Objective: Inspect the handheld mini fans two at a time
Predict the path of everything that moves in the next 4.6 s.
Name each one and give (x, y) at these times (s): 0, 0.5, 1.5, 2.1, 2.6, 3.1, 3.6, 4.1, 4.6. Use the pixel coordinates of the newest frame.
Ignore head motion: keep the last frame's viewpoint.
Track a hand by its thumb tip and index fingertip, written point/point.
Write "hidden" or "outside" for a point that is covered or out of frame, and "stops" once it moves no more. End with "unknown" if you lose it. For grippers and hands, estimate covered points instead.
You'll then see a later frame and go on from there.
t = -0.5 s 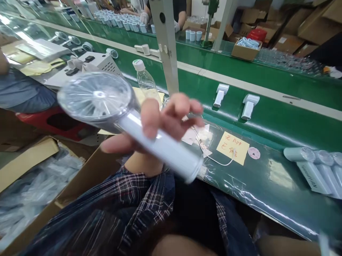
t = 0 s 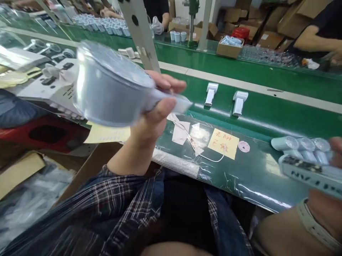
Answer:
light blue handheld fan: (126, 92) (188, 121) (264, 144) stops
light blue handheld fan: hidden (305, 157) (279, 146) stops
light blue handheld fan: (211, 93) (211, 93) (239, 96) (206, 117) (200, 122) (189, 120) (187, 122) (213, 149) (210, 133)
light blue handheld fan: (239, 102) (239, 102) (250, 102) (219, 120) (214, 115) (205, 114) (203, 119) (241, 138) (244, 143)
white charging cable: (208, 158) (208, 158) (212, 159) (205, 163) (196, 173) (197, 173) (198, 173) (202, 166) (202, 166)
left hand: (178, 119)/(166, 91) (197, 141)/(212, 112) (257, 106)/(242, 104) (211, 119)/(217, 121) (185, 118)/(206, 130) (169, 112)/(197, 127) (168, 115)/(200, 127) (200, 156)/(211, 142) (215, 152)/(211, 137)

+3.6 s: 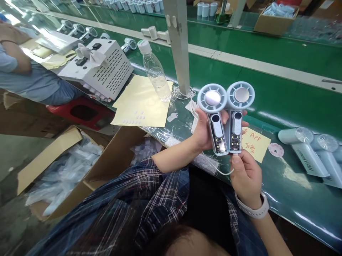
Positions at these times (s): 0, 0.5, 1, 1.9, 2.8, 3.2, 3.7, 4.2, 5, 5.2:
light blue handheld fan: (214, 114) (247, 149) (244, 130) (234, 126) (238, 126) (236, 124) (238, 125) (238, 128) (254, 142) (258, 141)
light blue handheld fan: (238, 112) (289, 142) (293, 149) (277, 146) (278, 150) (275, 148) (276, 149) (273, 151) (286, 153) (301, 161)
white charging cable: (222, 172) (227, 166) (227, 166) (227, 166) (227, 166) (227, 166) (227, 166) (227, 166) hidden hidden
left hand: (197, 102)/(231, 122) (233, 156)/(242, 140) (250, 154)/(242, 134) (240, 143)/(234, 130) (241, 144)/(239, 126) (241, 148)/(234, 129) (239, 148)/(234, 130) (244, 154)/(233, 129) (265, 170)/(258, 150) (265, 150)/(261, 151)
right hand: (234, 155)/(230, 166) (248, 157)/(250, 142) (268, 159)/(267, 149) (260, 156)/(258, 148) (261, 156)/(259, 146) (258, 156)/(258, 149) (260, 156)/(258, 149) (278, 155)/(257, 148) (289, 159)/(266, 152) (308, 163)/(272, 165)

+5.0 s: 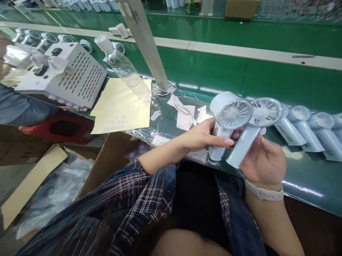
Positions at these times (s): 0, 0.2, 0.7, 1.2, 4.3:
light blue handheld fan: (227, 122) (232, 120) (243, 123) (237, 123) hidden
light blue handheld fan: (255, 127) (267, 130) (283, 131) (262, 133) (270, 119)
left hand: (239, 147)/(236, 131) (236, 127)/(239, 131) (234, 135)/(234, 125) (232, 130)/(227, 125) (115, 119)/(119, 122)
right hand: (262, 133)/(243, 130) (277, 132)/(249, 142) (288, 136)/(272, 126) (261, 134)/(254, 128) (268, 122)/(254, 110)

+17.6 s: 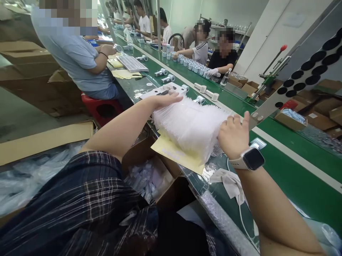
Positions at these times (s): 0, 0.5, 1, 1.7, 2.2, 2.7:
left hand: (184, 101)/(179, 95) (187, 114)/(183, 99) (202, 119)/(203, 113) (201, 137)/(214, 135) (208, 141)/(206, 141) (206, 139)/(205, 142)
right hand: (224, 130)/(219, 126) (198, 149)/(207, 134) (198, 156)/(204, 141) (204, 147)/(204, 145) (218, 152)/(213, 154) (205, 148)/(202, 147)

